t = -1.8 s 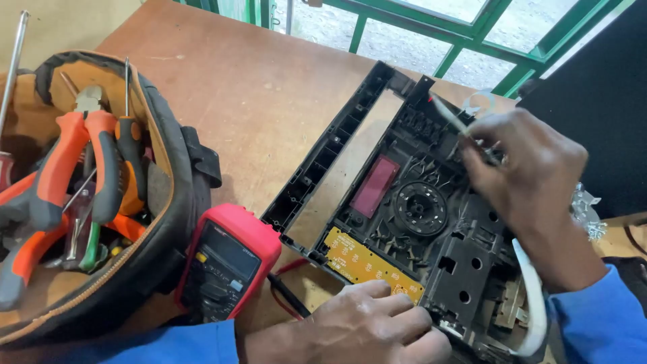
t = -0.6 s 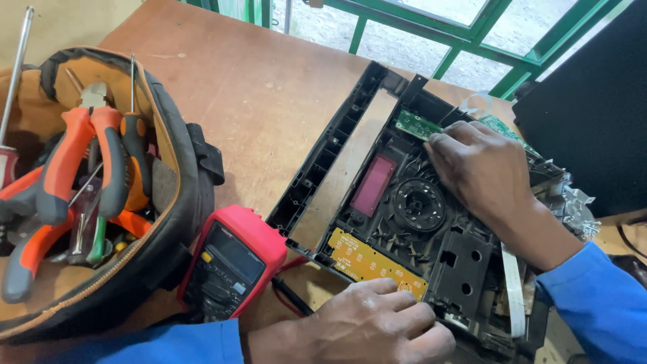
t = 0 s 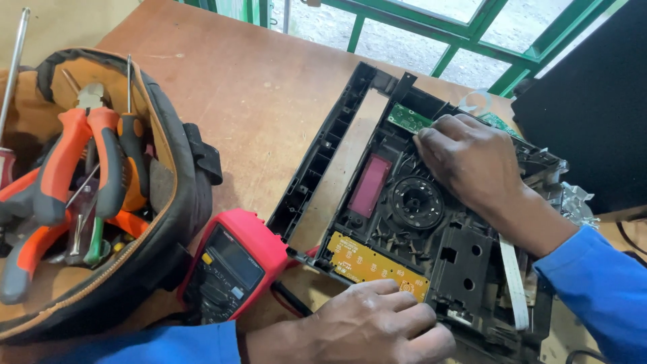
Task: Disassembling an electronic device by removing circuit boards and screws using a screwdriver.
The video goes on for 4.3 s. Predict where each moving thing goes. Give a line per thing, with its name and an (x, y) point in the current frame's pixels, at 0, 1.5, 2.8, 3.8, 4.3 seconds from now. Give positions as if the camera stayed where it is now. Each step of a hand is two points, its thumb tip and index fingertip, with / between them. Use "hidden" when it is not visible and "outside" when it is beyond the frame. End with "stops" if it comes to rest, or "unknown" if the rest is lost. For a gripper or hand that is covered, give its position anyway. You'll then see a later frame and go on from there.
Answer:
black plastic device housing: (416, 204) (425, 206) (423, 193) (422, 215) (423, 212)
green circuit board: (418, 123) (414, 141) stops
yellow circuit board with green underside: (376, 269) (405, 273) (403, 266) (413, 303) (414, 300)
red digital multimeter with leads: (231, 271) (231, 271) (261, 128) (316, 148) (316, 148)
left hand: (449, 341)/(430, 335) (464, 341)/(449, 307) (253, 178)/(293, 134) (402, 343)/(407, 308) (400, 337)/(406, 310)
right hand: (414, 141)/(427, 141) outside/(440, 264) (464, 328)/(444, 273) (459, 347)/(436, 283) (439, 351)/(440, 306)

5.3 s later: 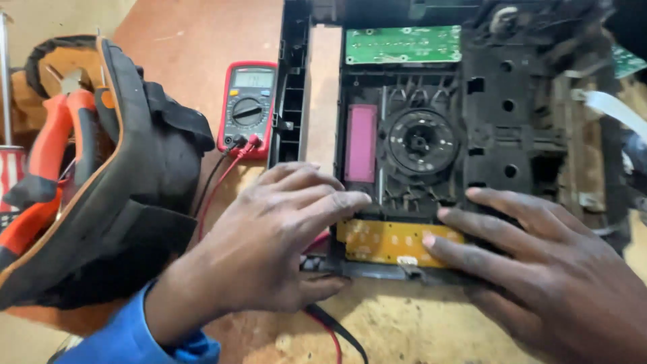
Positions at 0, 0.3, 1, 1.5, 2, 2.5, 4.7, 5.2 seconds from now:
yellow circuit board with green underside: (400, 244) (405, 252) (393, 244) (396, 252) (390, 245) (385, 241) (409, 279) (401, 268)
left hand: (342, 287)/(367, 199) (343, 287)/(359, 203) (342, 279)/(347, 232) (351, 244)/(351, 234) (353, 272)/(348, 215) (346, 237)/(330, 223) (344, 241)/(333, 253) (302, 231)/(304, 239)
right hand: (465, 292)/(429, 239) (470, 300)/(425, 246) (466, 300)/(422, 246) (470, 311)/(429, 271) (470, 290)/(432, 250) (465, 282)/(425, 240) (527, 324)/(483, 287) (526, 326)/(487, 288)

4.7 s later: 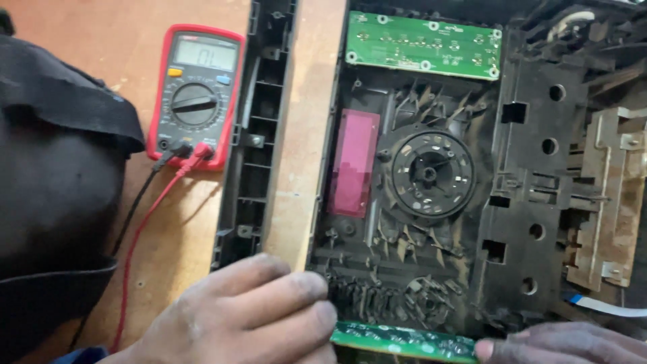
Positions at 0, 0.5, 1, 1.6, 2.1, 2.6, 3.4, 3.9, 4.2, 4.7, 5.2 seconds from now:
yellow circuit board with green underside: (402, 342) (397, 335) (411, 310) (398, 300) (386, 314) (375, 318) (380, 321) stops
left hand: (336, 327)/(317, 334) outside/(281, 343) outside/(290, 352) outside/(273, 312) outside/(271, 318) outside/(277, 314) outside/(279, 316) outside/(281, 321) outside/(283, 327) outside/(283, 323) outside/(277, 321)
right hand: outside/(474, 335) outside/(478, 336) (508, 290)/(487, 272) (488, 268)/(472, 257) (453, 308)/(450, 285) (425, 297)/(425, 286) (432, 304)/(429, 297) (428, 298)/(426, 289) (427, 298)/(419, 286) (433, 302)/(412, 283) (437, 303)/(415, 283)

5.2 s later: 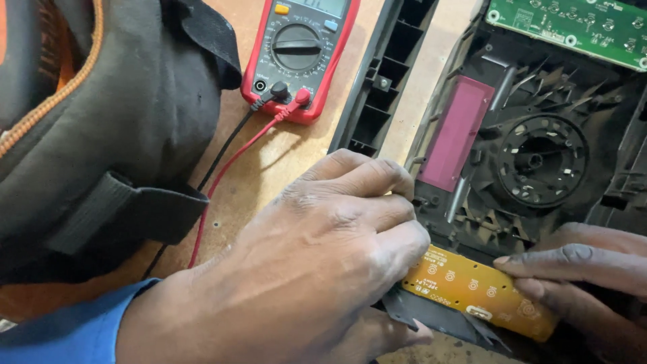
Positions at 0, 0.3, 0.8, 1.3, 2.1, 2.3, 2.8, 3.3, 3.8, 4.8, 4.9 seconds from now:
yellow circuit board with green underside: (476, 291) (472, 287) (480, 292) (488, 294) (475, 291) (478, 292) (619, 185) outside outside (518, 265) (499, 272)
left hand: (431, 349)/(389, 266) (433, 348)/(393, 267) (461, 342)/(412, 265) (467, 347)/(420, 262) (459, 352)/(416, 254) (457, 351)/(421, 254) (454, 349)/(478, 183) (444, 348)/(469, 198) outside/(475, 202) outside/(498, 205) outside/(486, 202)
right hand: (524, 287)/(496, 265) (512, 299)/(489, 268) (524, 293)/(488, 272) (527, 291)/(504, 285) (495, 320)/(479, 268) (510, 301)/(489, 273) outside/(634, 217) outside outside/(597, 269) (491, 305)/(536, 206) (474, 311)/(514, 231)

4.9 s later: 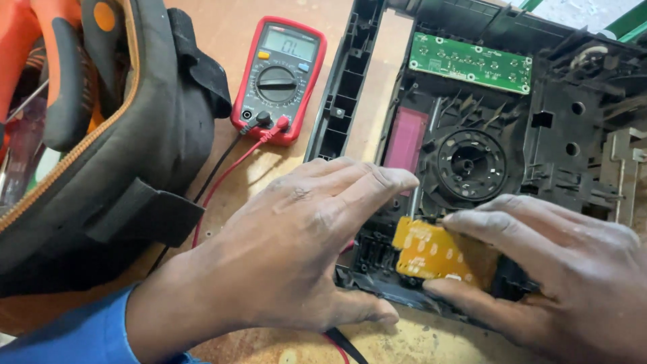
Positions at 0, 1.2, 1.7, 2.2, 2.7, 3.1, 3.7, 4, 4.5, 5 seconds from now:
yellow circuit board with green underside: (445, 254) (418, 268) (428, 271) (430, 271) (431, 269) (431, 271) (431, 271) (432, 269) (434, 271) (440, 273)
left hand: (401, 327)/(412, 185) (390, 323)/(408, 196) (398, 321)/(408, 203) (404, 321)/(411, 206) (410, 319)/(417, 209) (412, 318)/(419, 212) (406, 323)/(413, 205) (407, 321)/(412, 179) (405, 314)/(406, 162) (408, 305)/(398, 154)
right hand: (431, 291)/(451, 219) (437, 274)/(426, 253) (449, 259)/(429, 244) (454, 253)/(431, 239) (470, 253)/(443, 244) (469, 253)/(441, 244) (455, 268)/(442, 257) (448, 275)/(447, 261) (451, 267)/(419, 247) (468, 258)/(424, 243)

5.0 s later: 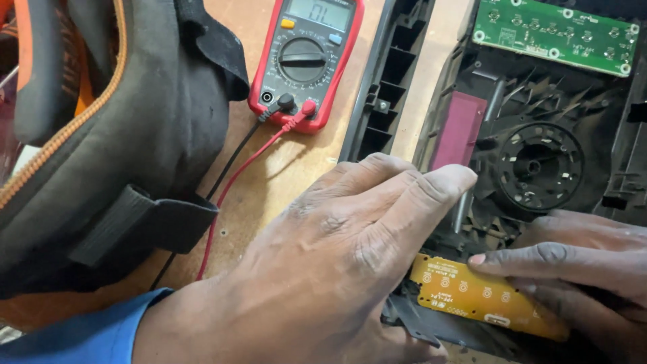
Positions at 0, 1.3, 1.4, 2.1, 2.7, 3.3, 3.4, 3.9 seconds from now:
black plastic device housing: (539, 167) (538, 168) (539, 168) (550, 174) (540, 177) (542, 171) stops
left hand: (460, 357)/(461, 169) (445, 348)/(461, 186) (435, 347)/(461, 190) outside/(461, 234) (416, 274)/(388, 259) (425, 261)/(389, 255) (424, 260)/(395, 253) (409, 275)/(391, 263)
right hand: (524, 284)/(468, 260) (503, 310)/(464, 267) (505, 313)/(463, 267) (498, 308)/(461, 278) (507, 305)/(483, 278) (490, 287)/(479, 278) (490, 291)/(484, 277) (483, 295)/(477, 279)

